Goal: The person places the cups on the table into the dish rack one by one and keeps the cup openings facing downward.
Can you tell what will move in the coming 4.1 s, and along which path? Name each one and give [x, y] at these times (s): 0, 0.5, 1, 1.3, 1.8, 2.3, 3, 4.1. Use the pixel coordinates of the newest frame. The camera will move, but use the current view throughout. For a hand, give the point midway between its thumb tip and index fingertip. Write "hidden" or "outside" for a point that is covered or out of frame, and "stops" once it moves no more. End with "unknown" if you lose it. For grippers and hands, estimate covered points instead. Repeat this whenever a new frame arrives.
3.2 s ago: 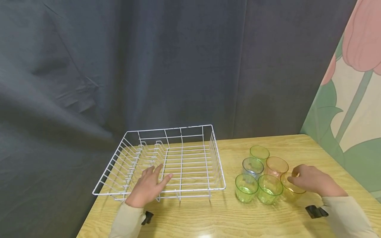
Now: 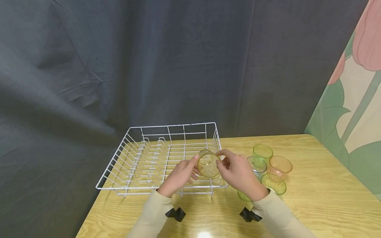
yellow translucent cup: [208, 164] [203, 163] [201, 161] [200, 161] [188, 147] [178, 139] [174, 144] hidden
left hand: [204, 163] [203, 160] [203, 159] [202, 159] [190, 147] [183, 142] [178, 146] unknown
right hand: [221, 159] [216, 162] [216, 165] [215, 168] [219, 168] [221, 169] [221, 170] unknown

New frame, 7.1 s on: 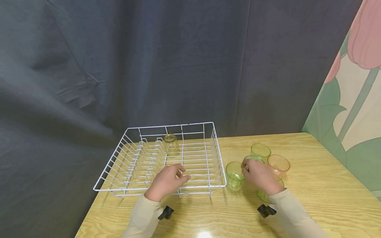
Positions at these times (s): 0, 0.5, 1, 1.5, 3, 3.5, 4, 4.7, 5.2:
green translucent cup: [236, 176] [238, 167] [239, 160] [236, 156] [209, 167] [206, 169] [200, 165] [177, 151] [170, 149]
left hand: [192, 175] [194, 174] [198, 172] [202, 170] [208, 161] [208, 164] [204, 162] [182, 150] [173, 151]
right hand: [247, 168] [250, 162] [253, 155] [249, 151] [223, 168] [222, 174] [221, 175] [225, 173] [224, 173]

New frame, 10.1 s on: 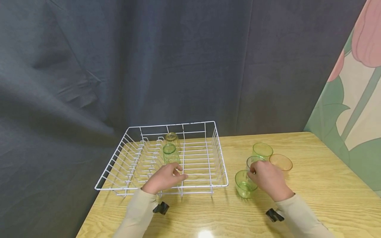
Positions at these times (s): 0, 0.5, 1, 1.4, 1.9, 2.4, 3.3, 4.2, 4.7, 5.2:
green translucent cup: [246, 184] [242, 185] [241, 184] [241, 185] [242, 183] [244, 173] [235, 163] [217, 171] [210, 172] [205, 170]
left hand: [190, 174] [190, 175] [191, 176] [191, 176] [193, 175] [198, 172] [206, 170] [209, 172] [208, 166] [206, 167]
right hand: [254, 175] [251, 177] [249, 177] [249, 177] [250, 175] [254, 166] [245, 157] [227, 163] [221, 169] [217, 173]

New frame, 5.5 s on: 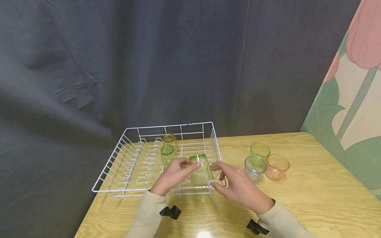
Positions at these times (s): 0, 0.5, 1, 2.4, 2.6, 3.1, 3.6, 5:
green translucent cup: [201, 170] [188, 166] [171, 169] [167, 171] [168, 170] [167, 166] stops
blue translucent cup: [254, 169] [254, 169] [254, 169] [254, 169] [254, 169] [253, 169] [251, 169] [247, 171]
left hand: [202, 165] [188, 161] [174, 168] [169, 169] [168, 165] [177, 173] [182, 174] [187, 176]
right hand: [216, 176] [219, 175] [222, 175] [229, 172] [238, 167] [260, 163] [262, 164] [263, 172]

